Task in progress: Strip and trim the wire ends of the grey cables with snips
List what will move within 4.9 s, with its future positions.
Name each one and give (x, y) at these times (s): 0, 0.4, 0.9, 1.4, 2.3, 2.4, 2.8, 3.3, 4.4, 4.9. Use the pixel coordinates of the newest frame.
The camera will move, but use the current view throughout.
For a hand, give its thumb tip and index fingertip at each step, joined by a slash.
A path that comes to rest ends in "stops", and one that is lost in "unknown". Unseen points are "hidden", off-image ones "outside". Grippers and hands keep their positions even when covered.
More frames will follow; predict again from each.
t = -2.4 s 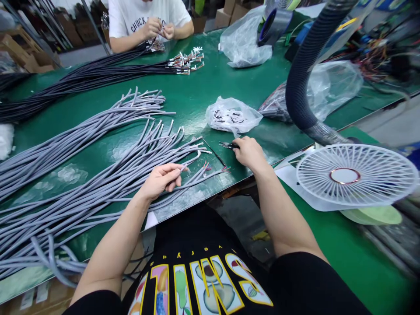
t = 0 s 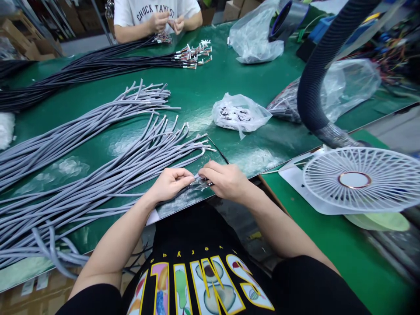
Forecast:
black snips: (207, 180) (207, 170) (213, 165) (205, 159) (201, 154) (201, 154) (199, 155) (200, 165) (203, 170) (200, 169)
grey cable: (188, 179) (189, 180) (182, 171) (183, 167) (177, 163) (176, 163) (177, 163) (180, 165) (187, 185) (177, 164)
left hand: (195, 178)/(193, 184) (196, 180)/(194, 184) (189, 166)/(189, 176) (190, 167)/(187, 173) (182, 158)/(182, 167) (181, 158)/(182, 166) (180, 158)/(179, 166) (186, 162)/(185, 171) (196, 190)/(197, 193) (185, 165)/(184, 162)
right hand: (206, 176)/(200, 179) (199, 173)/(201, 179) (195, 171)/(195, 163) (191, 164)/(191, 167) (183, 160)/(183, 155) (183, 159)/(184, 157) (180, 160)/(187, 163) (193, 163)/(183, 162) (189, 178)/(196, 181) (187, 167)/(188, 172)

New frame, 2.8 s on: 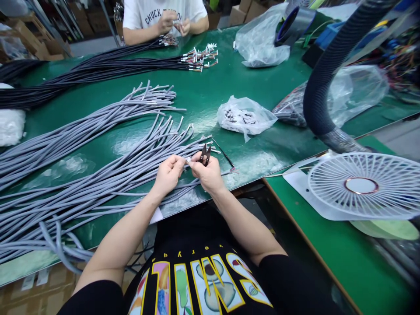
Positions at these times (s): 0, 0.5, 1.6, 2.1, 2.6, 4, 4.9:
black snips: (205, 156) (205, 165) (209, 170) (206, 169) (203, 160) (207, 182) hidden
grey cable: (182, 163) (185, 165) (192, 185) (183, 164) (188, 175) (187, 176) (187, 184)
left hand: (187, 158)/(185, 166) (192, 162)/(191, 171) (201, 190)/(202, 193) (191, 165)/(189, 162) (196, 179)/(192, 187) (199, 173)/(192, 178) (197, 176)/(190, 177)
right hand: (187, 160)/(192, 163) (199, 164)/(189, 162) (195, 178)/(202, 181) (193, 167)/(194, 172) (192, 162)/(198, 168) (195, 181)/(200, 187) (203, 180)/(200, 190)

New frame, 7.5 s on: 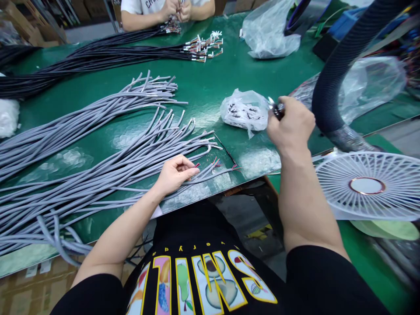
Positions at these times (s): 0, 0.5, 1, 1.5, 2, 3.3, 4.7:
black snips: (277, 109) (206, 163) (209, 158) (210, 156) (206, 156) (203, 159) (204, 161)
grey cable: (186, 169) (184, 166) (186, 165) (186, 163) (186, 163) (182, 163) (180, 161)
left hand: (200, 170)/(192, 170) (196, 170)/(190, 171) (197, 167)/(192, 170) (194, 162)/(189, 165) (194, 164)/(188, 164) (191, 163)/(184, 175) (191, 165)/(190, 162)
right hand: (268, 115)/(271, 103) (190, 165)/(191, 166) (194, 161)/(195, 164) (196, 159)/(194, 159) (192, 160)/(194, 161) (192, 158)/(192, 161) (198, 164)/(192, 157)

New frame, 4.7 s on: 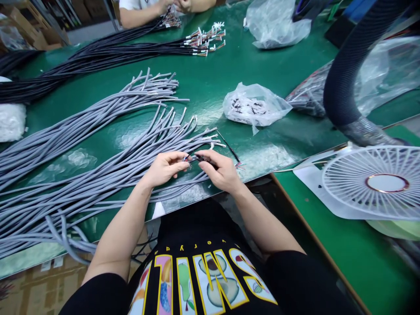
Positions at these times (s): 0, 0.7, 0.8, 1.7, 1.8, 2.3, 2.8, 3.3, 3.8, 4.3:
black snips: (207, 160) (192, 169) (193, 171) (184, 174) (185, 172) (200, 165) (222, 154) hidden (279, 121) (237, 173)
grey cable: (182, 160) (182, 170) (182, 171) (180, 172) (180, 171) (181, 172) (182, 176) (184, 174) (187, 173) (189, 176)
left hand: (193, 165)/(192, 161) (194, 177)/(188, 178) (194, 178)/(189, 181) (192, 182)/(189, 182) (189, 179)/(190, 173) (189, 161)/(187, 165) (183, 150)/(179, 152) (186, 152)/(185, 151) (194, 175)/(194, 171) (196, 179)/(194, 177)
right hand: (200, 163)/(194, 156) (192, 173)/(185, 165) (193, 174)/(185, 167) (191, 175)/(183, 167) (189, 174)/(183, 165) (186, 174)/(185, 168) (191, 169)/(190, 165) (205, 139)/(210, 147) (241, 124)/(239, 131) (203, 173)/(198, 172)

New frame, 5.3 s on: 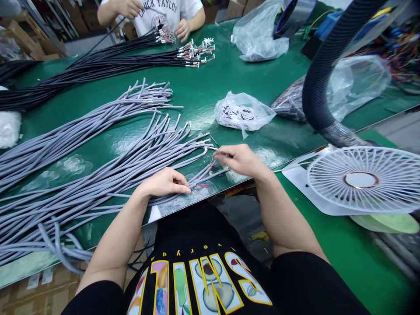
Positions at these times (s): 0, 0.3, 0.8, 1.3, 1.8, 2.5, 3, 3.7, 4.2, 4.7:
black snips: (224, 154) (235, 142) (239, 143) stops
grey cable: (198, 176) (198, 176) (198, 176) (203, 172) (206, 166) stops
short black wire piece: (215, 141) (215, 141) (227, 149) (228, 141) (247, 150) (238, 157) (238, 156) (239, 158) (238, 159) (230, 163)
left hand: (192, 191)/(189, 192) (184, 167)/(184, 166) (180, 165)/(180, 164) (199, 180)/(192, 181) (210, 166)/(212, 171) (213, 166)/(217, 161) (214, 169)/(218, 161) (213, 168)/(212, 165) (215, 168)/(213, 168) (215, 169)/(214, 168)
right hand: (215, 156)/(214, 161) (231, 144)/(232, 139) (225, 151)/(219, 147) (226, 150)/(222, 151) (233, 154)/(226, 151) (231, 171)/(220, 162) (231, 172)/(219, 163) (230, 173)/(218, 167) (229, 173)/(218, 166) (223, 175)/(212, 168)

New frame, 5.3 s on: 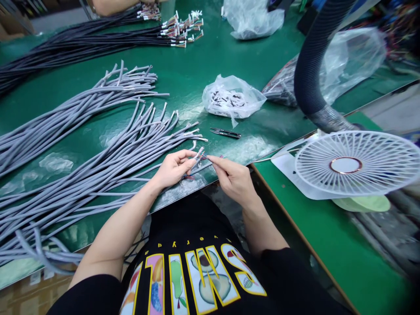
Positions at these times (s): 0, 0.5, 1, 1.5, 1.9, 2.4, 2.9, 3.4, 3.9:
short black wire piece: (207, 157) (208, 160) (202, 175) (205, 160) (205, 161) (204, 162) (203, 163) (205, 155) (202, 161)
left hand: (201, 161)/(201, 158) (201, 162)/(201, 160) (197, 158)/(198, 156) (199, 158)/(200, 155) (198, 158)/(199, 155) (200, 161)/(202, 160) (195, 163)/(195, 170) (192, 156)/(192, 165) (194, 155)/(191, 162)
right hand: (215, 165)/(205, 157) (212, 165)/(203, 162) (206, 178)/(199, 181) (209, 166)/(200, 164) (209, 166)/(201, 166) (206, 166)/(200, 168) (203, 165)/(205, 170) (209, 163)/(206, 168) (205, 164)/(199, 164)

